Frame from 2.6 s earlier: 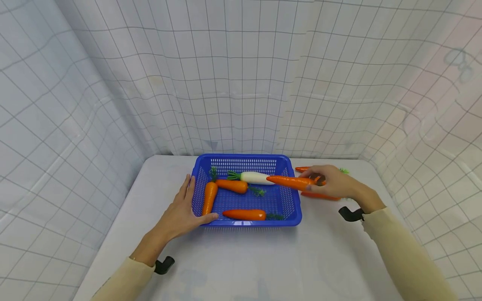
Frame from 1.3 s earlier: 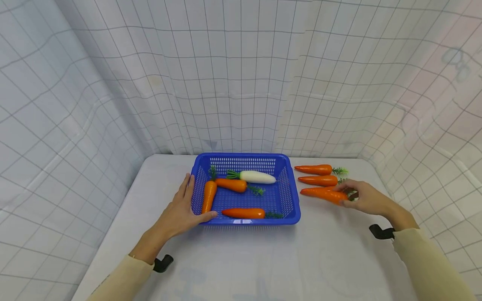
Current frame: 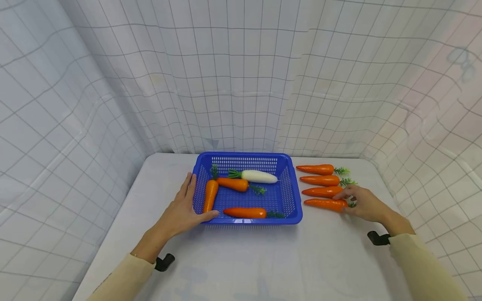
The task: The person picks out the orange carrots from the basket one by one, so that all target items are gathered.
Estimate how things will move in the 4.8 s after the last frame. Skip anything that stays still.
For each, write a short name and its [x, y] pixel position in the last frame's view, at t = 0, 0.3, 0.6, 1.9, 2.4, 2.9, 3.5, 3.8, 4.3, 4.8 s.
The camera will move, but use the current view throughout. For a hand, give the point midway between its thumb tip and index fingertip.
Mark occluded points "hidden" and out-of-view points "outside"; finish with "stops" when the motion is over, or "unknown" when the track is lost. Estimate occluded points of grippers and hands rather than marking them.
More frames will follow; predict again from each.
right hand: [330, 205] [330, 203] [331, 202] [291, 189] [261, 193] [242, 199] [234, 210] [237, 213] [237, 211] [239, 203]

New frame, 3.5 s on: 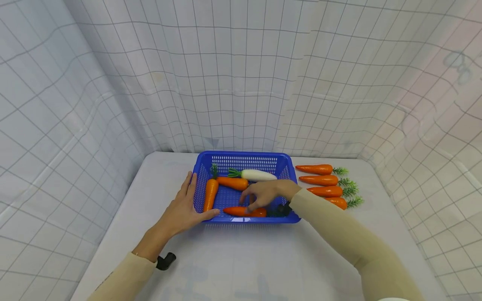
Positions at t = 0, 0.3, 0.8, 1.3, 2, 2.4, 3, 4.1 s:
orange toy carrot: [247, 212] [247, 212] [247, 212] [249, 204] [254, 198] [257, 195] [266, 188] [301, 189]
right hand: [235, 209] [237, 212] [237, 209] [239, 202] [245, 196] [248, 194] [256, 188] [292, 189]

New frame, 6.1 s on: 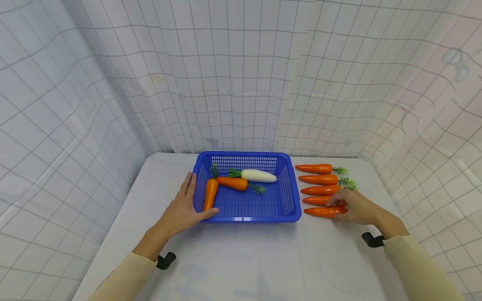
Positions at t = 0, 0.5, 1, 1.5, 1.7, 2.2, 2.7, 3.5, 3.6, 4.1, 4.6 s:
right hand: [323, 212] [321, 211] [305, 192] [268, 180] [256, 180] [237, 183] [228, 186] [222, 187] [222, 187] [224, 186] [232, 184]

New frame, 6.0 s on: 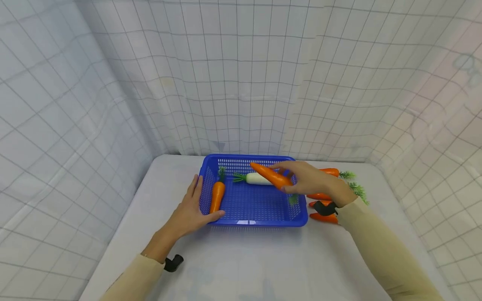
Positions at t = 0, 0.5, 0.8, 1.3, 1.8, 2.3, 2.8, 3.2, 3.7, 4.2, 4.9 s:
orange toy carrot: [272, 176] [290, 179] [301, 183] [319, 196] [331, 211] [344, 227] [343, 234] [342, 230] [343, 230] [350, 232] [350, 232]
right hand: [267, 178] [283, 181] [292, 184] [306, 197] [318, 212] [334, 228] [336, 232] [338, 230] [336, 227] [318, 213] [272, 186]

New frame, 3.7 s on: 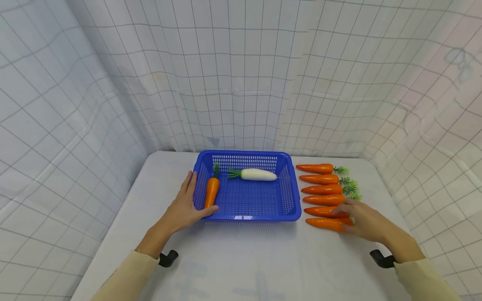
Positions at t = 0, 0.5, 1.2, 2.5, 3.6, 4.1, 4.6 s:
orange toy carrot: [212, 191] [212, 191] [212, 191] [212, 191] [216, 196] [215, 192] [223, 182]
right hand: [329, 221] [311, 208] [265, 182] [207, 192] [211, 195] [212, 191] [221, 184]

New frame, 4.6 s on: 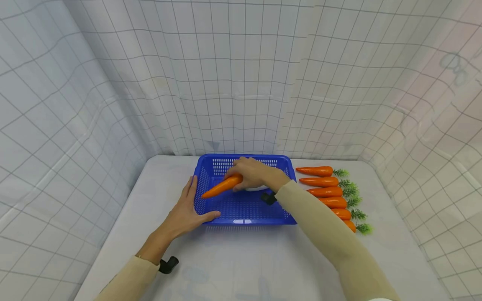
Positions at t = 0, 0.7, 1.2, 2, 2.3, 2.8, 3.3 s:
orange toy carrot: [224, 186] [252, 184] [279, 185] [302, 195] [310, 199] [324, 208] [336, 226]
right hand: [221, 187] [249, 184] [275, 189] [296, 197] [303, 201] [319, 211] [333, 229]

